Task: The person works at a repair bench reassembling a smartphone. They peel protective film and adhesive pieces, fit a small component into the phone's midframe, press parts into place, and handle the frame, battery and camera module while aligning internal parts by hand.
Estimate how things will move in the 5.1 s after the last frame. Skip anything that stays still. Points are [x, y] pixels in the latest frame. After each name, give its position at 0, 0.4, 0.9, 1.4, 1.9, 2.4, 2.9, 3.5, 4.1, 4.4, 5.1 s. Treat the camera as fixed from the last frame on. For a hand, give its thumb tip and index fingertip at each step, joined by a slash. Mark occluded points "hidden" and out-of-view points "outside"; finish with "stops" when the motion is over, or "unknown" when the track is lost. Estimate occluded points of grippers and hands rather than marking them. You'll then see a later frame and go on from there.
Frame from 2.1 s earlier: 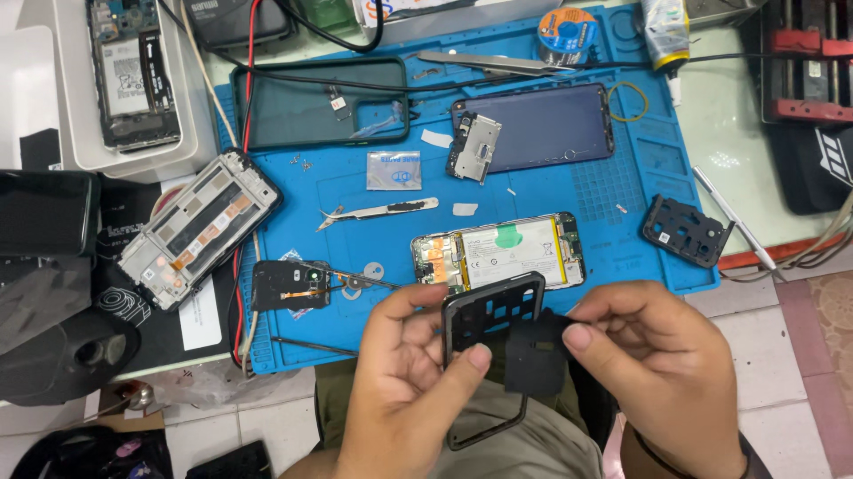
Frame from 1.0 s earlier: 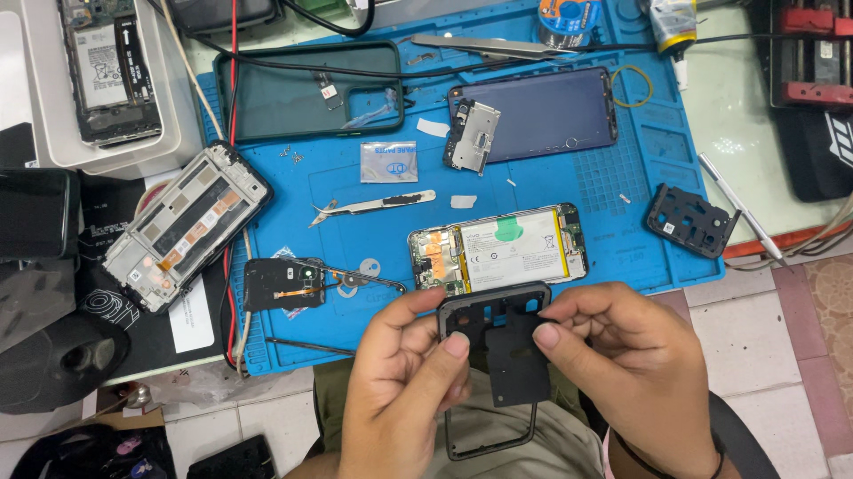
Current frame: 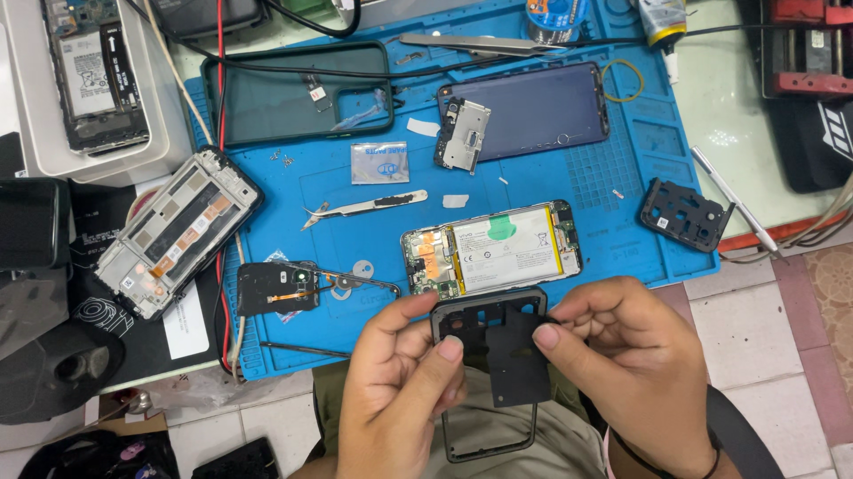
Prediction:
thin black adhesive film: [517, 361] [513, 356] [514, 358] [510, 351] [507, 342] [515, 357] [496, 353] [496, 355] [500, 358] [500, 361] [492, 355]
right hand: [547, 334]/[561, 311] [544, 331]/[558, 307] [544, 332]/[557, 307] [541, 333]/[558, 305] [568, 318]/[562, 294] [547, 344]/[558, 294] [527, 350]/[546, 292] [528, 349]/[547, 294] [531, 345]/[542, 311] [529, 347]/[538, 314] [514, 335]/[528, 320]

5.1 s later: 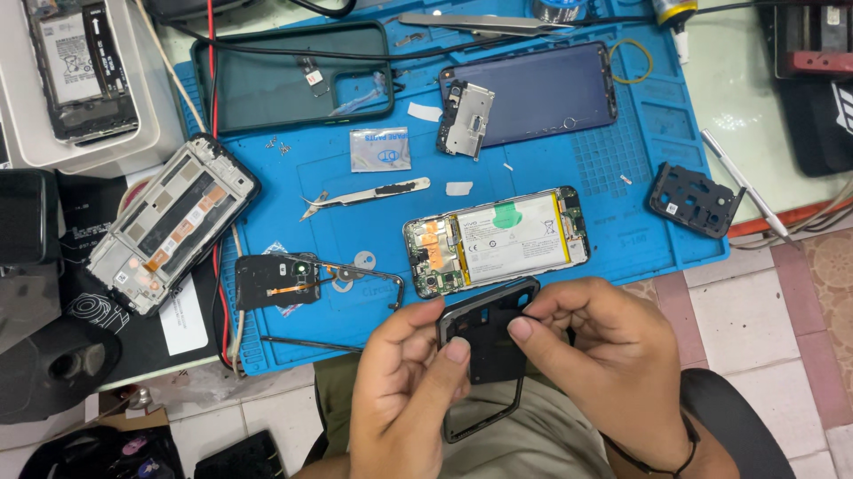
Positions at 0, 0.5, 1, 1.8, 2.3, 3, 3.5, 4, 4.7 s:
black phone midframe: [485, 357] [485, 356] [484, 356] [486, 354] [471, 344] [472, 346] [478, 355] [477, 363] [473, 355]
thin black adhesive film: [497, 346] [496, 344] [495, 343] [493, 338] [471, 319] [477, 324] [487, 334] [482, 331] [484, 339]
left hand: [458, 353]/[438, 304] [457, 355]/[438, 307] [455, 356]/[435, 307] [451, 347]/[431, 298] [418, 319]/[397, 266] [444, 327]/[400, 272] [459, 331]/[418, 277] [445, 326]/[412, 274] [458, 337]/[430, 283]
right hand: [520, 325]/[534, 310] [517, 322]/[532, 307] [514, 323]/[532, 308] [510, 310]/[535, 292] [495, 286]/[537, 249] [511, 306]/[529, 259] [519, 294]/[532, 255] [524, 310]/[538, 269] [505, 315]/[519, 292]

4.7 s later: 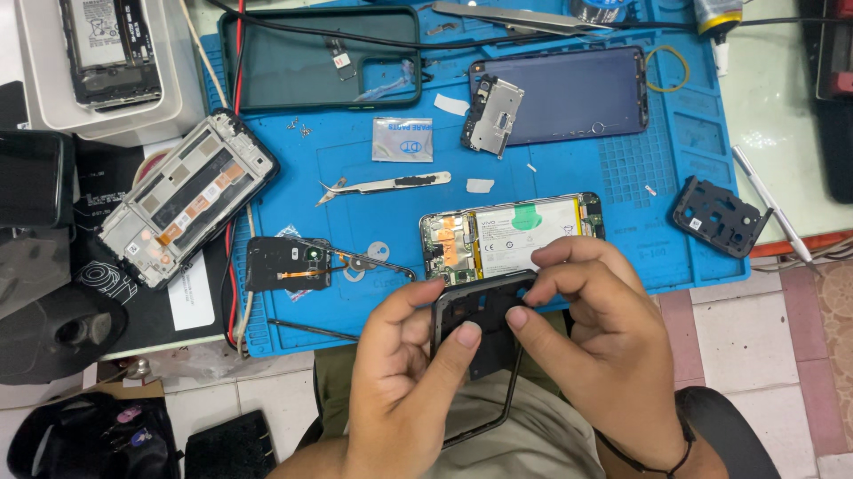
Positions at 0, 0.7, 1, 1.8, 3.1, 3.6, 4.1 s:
black phone midframe: [480, 357] [473, 355] [474, 354] [480, 355] [449, 354] [463, 358] [474, 353]
thin black adhesive film: [492, 341] [482, 333] [483, 333] [495, 326] [530, 342] [799, 181] [778, 198]
left hand: [466, 337]/[441, 280] [451, 330]/[421, 274] [443, 327]/[421, 270] [452, 330]/[431, 274] [412, 324]/[375, 272] [438, 339]/[437, 315] [471, 350]/[471, 318]
right hand: [515, 319]/[531, 297] [499, 318]/[522, 287] [507, 318]/[514, 299] [515, 309]/[535, 276] [573, 349]/[593, 281] [736, 263]/outside [733, 260]/outside

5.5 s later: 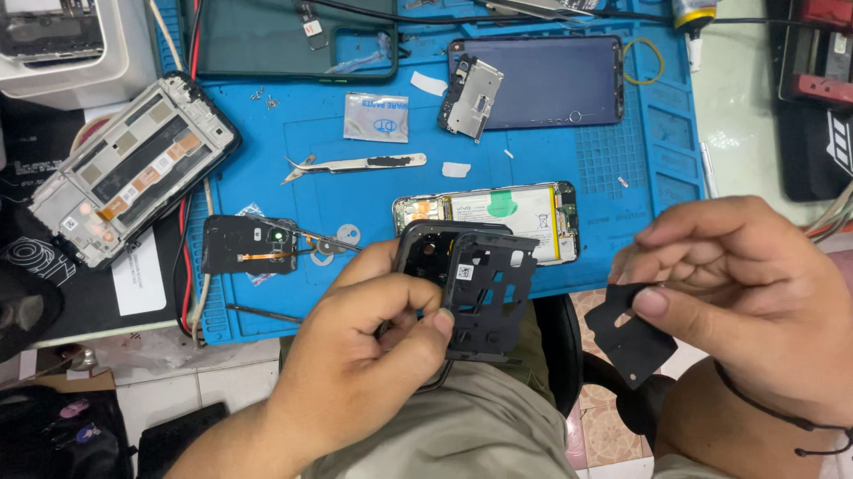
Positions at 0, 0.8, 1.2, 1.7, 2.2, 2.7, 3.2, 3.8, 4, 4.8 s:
black phone midframe: [440, 299] [451, 294] [452, 296] [459, 299] [456, 302] [456, 303] [451, 304] [459, 306] [462, 307] [433, 336]
thin black adhesive film: [630, 335] [569, 331] [574, 333] [568, 330] [563, 330] [572, 341] [582, 335] [569, 331] [563, 328] [617, 343]
black plastic motherboard cover with cutouts: [488, 295] [508, 316] [507, 312] [509, 315] [506, 315] [505, 320] [503, 321] [508, 317] [508, 318] [493, 309]
left hand: [446, 329]/[439, 331] [468, 347]/[456, 343] [470, 342]/[460, 334] [476, 343]/[468, 336] [478, 346]/[470, 338] [476, 347]/[466, 346] [474, 350]/[464, 355] [478, 353]/[470, 347] [480, 355]/[475, 346] [457, 336]/[455, 339]
right hand: [654, 299]/[659, 234] [576, 299]/[523, 163] [582, 308]/[567, 265] [558, 300]/[551, 243] [550, 306]/[548, 252] [564, 308]/[554, 259] [592, 287]/[569, 238] [564, 291]/[559, 237] [553, 287]/[551, 231] [628, 297]/[617, 229]

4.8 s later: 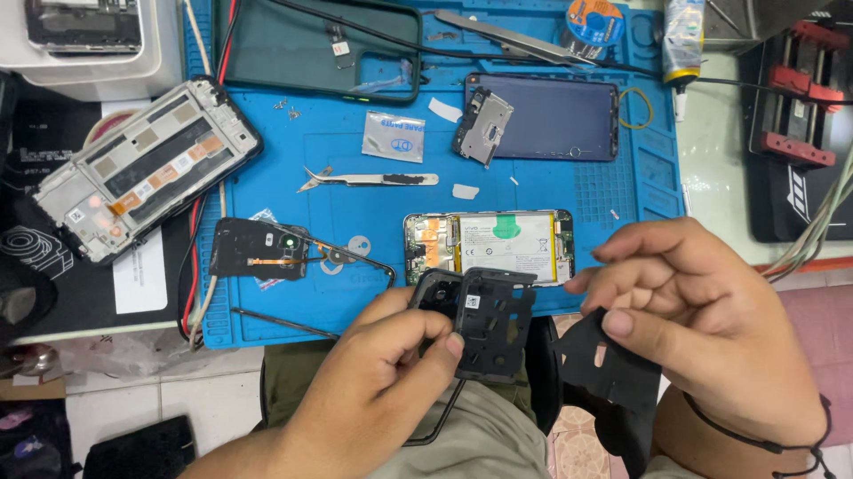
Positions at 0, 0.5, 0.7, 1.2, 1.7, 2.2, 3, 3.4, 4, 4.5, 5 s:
black phone midframe: [433, 349] [430, 348] [438, 347] [438, 352] [440, 341] [433, 335] [415, 338] [444, 333] [436, 317] [429, 330] [428, 332]
thin black adhesive film: [608, 362] [562, 341] [576, 356] [641, 350] [688, 276] [666, 283] [669, 309] [563, 349] [472, 349] [465, 349] [462, 348]
black plastic motherboard cover with cutouts: [494, 325] [498, 326] [505, 325] [568, 307] [665, 246] [651, 254] stops
left hand: [458, 350]/[454, 353] [460, 355]/[453, 359] [468, 357]/[461, 355] [455, 350]/[446, 331] [427, 311]/[401, 248] [416, 310]/[388, 251] [402, 314]/[366, 257] [429, 304]/[415, 257] [408, 324]/[418, 291] [435, 332]/[443, 299] [442, 333]/[453, 310]
right hand: [619, 319]/[610, 256] [582, 328]/[569, 260] [568, 335]/[552, 271] [628, 303]/[622, 290] [707, 258]/[736, 239] [676, 272]/[679, 236] [687, 328]/[704, 240] [595, 343]/[595, 278] [505, 331]/[526, 291] [490, 326]/[516, 282] [484, 323]/[502, 280]

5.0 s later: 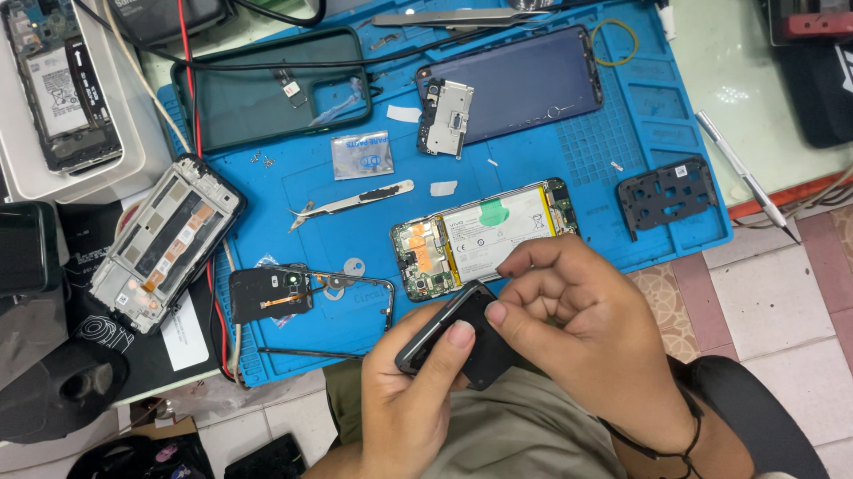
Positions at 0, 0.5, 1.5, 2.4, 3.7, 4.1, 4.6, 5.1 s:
thin black adhesive film: [481, 343] [481, 347] [479, 346] [479, 346] [478, 345] [474, 346] [470, 339] [465, 337]
left hand: [458, 332]/[469, 305] [458, 332]/[467, 308] [465, 334]/[469, 307] [466, 334]/[467, 306] [470, 340]/[467, 305] [441, 341]/[458, 309] [446, 339]/[455, 313] [438, 331]/[453, 308]
right hand: [498, 314]/[509, 266] [493, 311]/[493, 281] [488, 311]/[487, 286] [485, 307]/[484, 285] [483, 307]/[481, 285] [482, 310]/[481, 288] [478, 312]/[483, 292] [474, 310]/[490, 290]

